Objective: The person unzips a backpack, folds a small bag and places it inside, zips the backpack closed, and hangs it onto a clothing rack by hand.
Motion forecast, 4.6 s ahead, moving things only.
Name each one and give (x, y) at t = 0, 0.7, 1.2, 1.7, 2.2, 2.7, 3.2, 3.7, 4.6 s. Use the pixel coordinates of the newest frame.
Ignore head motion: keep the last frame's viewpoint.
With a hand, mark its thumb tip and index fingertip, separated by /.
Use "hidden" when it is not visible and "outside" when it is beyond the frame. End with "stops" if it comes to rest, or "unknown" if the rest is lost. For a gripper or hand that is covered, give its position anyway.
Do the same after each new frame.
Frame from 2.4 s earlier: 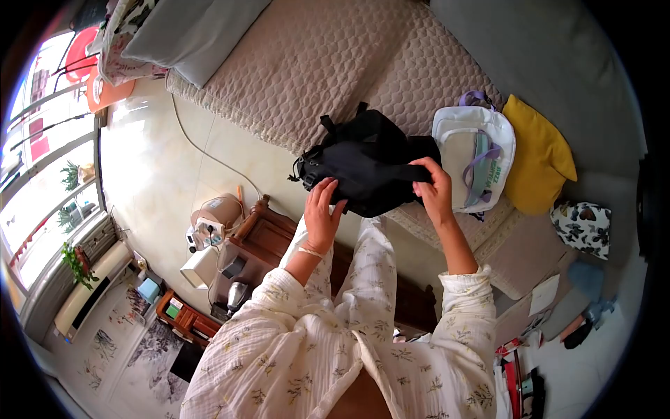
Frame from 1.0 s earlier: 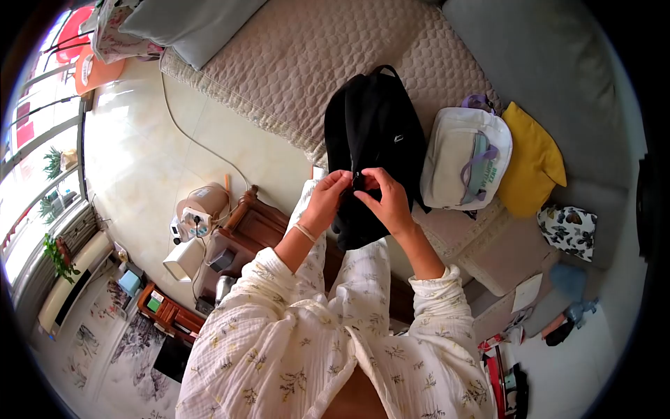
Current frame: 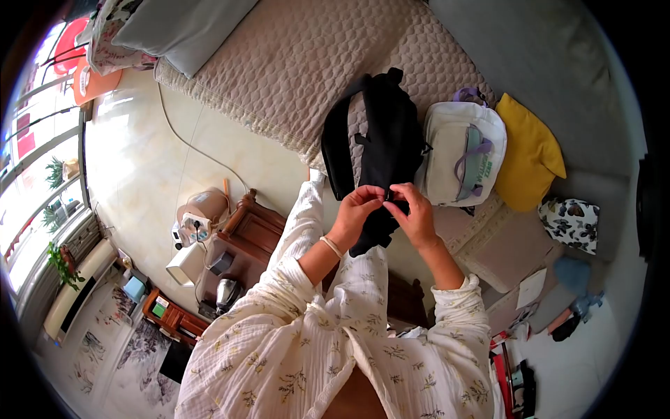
black backpack: (385, 152) (358, 151) (363, 152) (370, 176) (376, 173) (341, 160) (340, 87) stops
small white bag with purple straps: (463, 153) (463, 153) (463, 153) (463, 153) (463, 153) (463, 153) (455, 152) (453, 148) (444, 143)
left hand: (380, 199)/(382, 192) (306, 183)/(315, 177) (329, 190)/(331, 186) (316, 227)/(315, 221) (364, 204)/(376, 194) (397, 150)/(418, 144) (426, 176)/(406, 149) (444, 163)/(436, 154) (412, 125)/(406, 107)
right hand: (387, 202)/(395, 190) (322, 184)/(323, 182) (336, 183)/(337, 182) (433, 139)/(437, 140) (428, 190)/(434, 188) (365, 213)/(365, 215) (486, 175)/(488, 178) (476, 174)/(474, 167) (445, 155)/(456, 151)

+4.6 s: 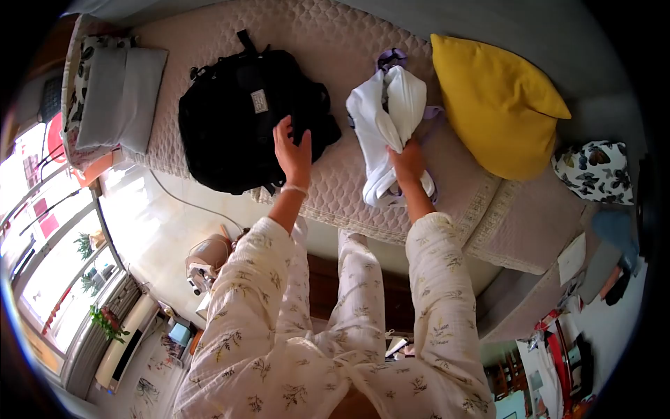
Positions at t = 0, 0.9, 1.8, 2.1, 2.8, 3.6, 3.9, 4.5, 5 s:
black backpack: (249, 120) (226, 128) (189, 155) (206, 153) (203, 148) (228, 154) stops
small white bag with purple straps: (387, 131) (291, 180) (208, 149) (204, 134) hidden hidden hidden hidden hidden
left hand: (309, 134)/(291, 118) (221, 165)/(217, 163) (208, 235)/(191, 226) (206, 234)/(193, 222) (209, 205)/(205, 202) (225, 153)/(229, 128) (205, 150)/(203, 137) (206, 153)/(203, 147) (192, 169)/(186, 162)
right hand: (388, 147)/(404, 136) (351, 194)/(350, 185) (190, 168)/(186, 159) (222, 171)/(212, 149) (248, 139)/(252, 127) (286, 175)/(288, 168) (221, 145)/(228, 133) (230, 138)/(236, 138) (212, 158)/(212, 149)

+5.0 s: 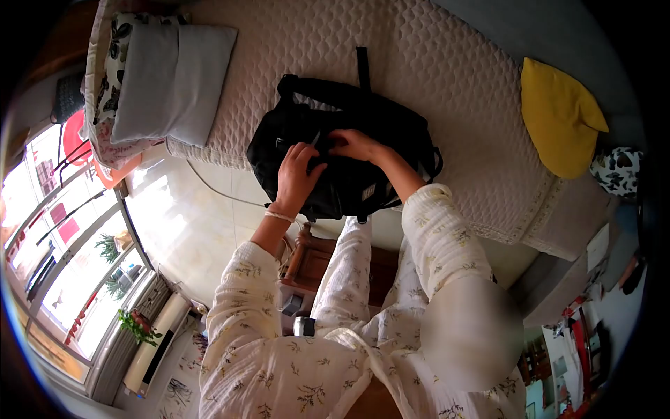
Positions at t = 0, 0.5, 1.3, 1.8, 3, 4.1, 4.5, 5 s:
black backpack: (340, 152) (343, 145) (343, 150) (341, 150) (356, 143) (514, 376) (529, 374) (567, 380)
left hand: (321, 164)/(316, 155) (353, 199)/(352, 188) (357, 211)/(357, 212) (363, 213)/(355, 212) (381, 183)/(387, 166) (485, 391)/(496, 391) (522, 384)/(528, 384) (562, 374)/(573, 372)
right hand: (330, 151)/(325, 141) (428, 165)/(426, 167) (376, 215)/(370, 209) (367, 217)/(370, 214) (387, 191)/(394, 188) (492, 391)/(499, 389) (521, 375)/(522, 373) (560, 397)/(554, 396)

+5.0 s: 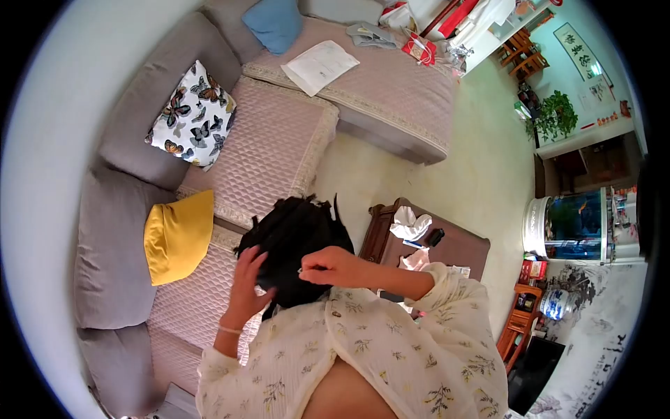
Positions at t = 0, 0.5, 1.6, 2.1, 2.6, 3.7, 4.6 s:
black backpack: (296, 249) (378, 153) (488, 83) (510, 110) (534, 130) (524, 74) (529, 52)
left hand: (272, 285)/(267, 259) (363, 185)/(376, 169) (460, 83)/(463, 80) (513, 115)/(510, 108) (546, 130)/(540, 122) (529, 61)/(529, 62) (526, 55)/(522, 50)
right hand: (305, 275)/(320, 275) (418, 158)/(424, 162) (491, 75)/(492, 78) (525, 132)/(526, 136) (540, 144)/(541, 148) (525, 87)/(519, 86) (530, 48)/(525, 43)

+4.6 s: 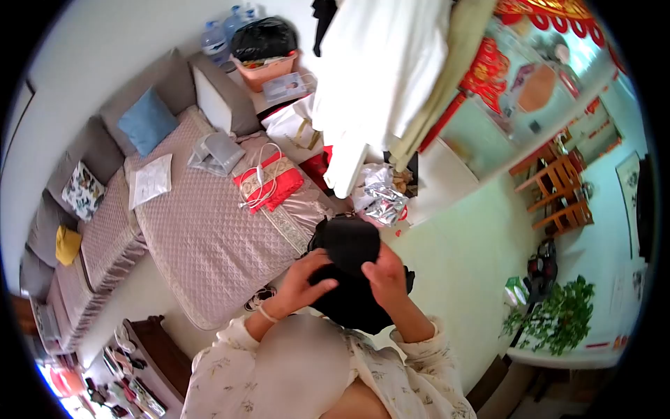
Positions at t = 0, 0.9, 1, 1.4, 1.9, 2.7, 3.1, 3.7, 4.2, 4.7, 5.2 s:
black backpack: (351, 278) (247, 116) (251, 107) (259, 71) (294, 77) (326, 81) (313, 77) (322, 103) (314, 94) (332, 93) (328, 91)
left hand: (334, 282)/(331, 259) (252, 83)/(255, 81) (251, 59)/(252, 60) (272, 19)/(274, 22) (318, 32)/(307, 38) (352, 42)/(345, 41) (374, 71)/(373, 71) (337, 87)/(336, 91) (349, 92)/(349, 93) (342, 66)/(341, 64) (361, 66)/(369, 59)
right hand: (362, 263)/(356, 232) (289, 149)/(286, 131) (296, 150)/(294, 129) (289, 130)/(291, 124) (317, 116)/(321, 113) (333, 93)/(340, 94) (341, 96)/(343, 97) (334, 112)/(333, 114) (332, 91)/(343, 91) (334, 90)/(338, 89) (333, 101)/(338, 99)

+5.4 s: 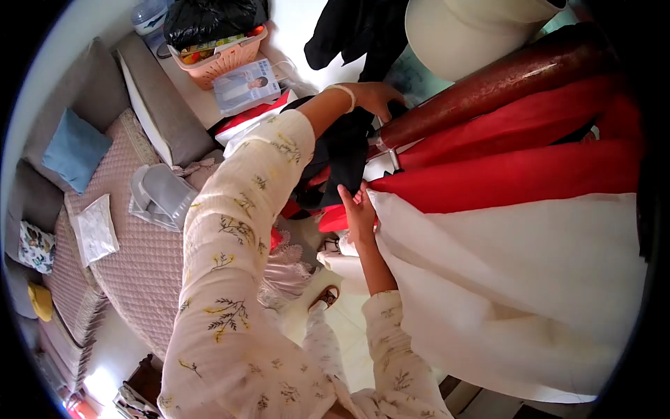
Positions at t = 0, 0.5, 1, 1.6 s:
black backpack: (333, 157) (317, 158) (329, 187) (340, 188)
right hand: (340, 188)/(347, 175) (381, 169)/(390, 161) (431, 182)/(439, 174) (387, 170)/(403, 151)

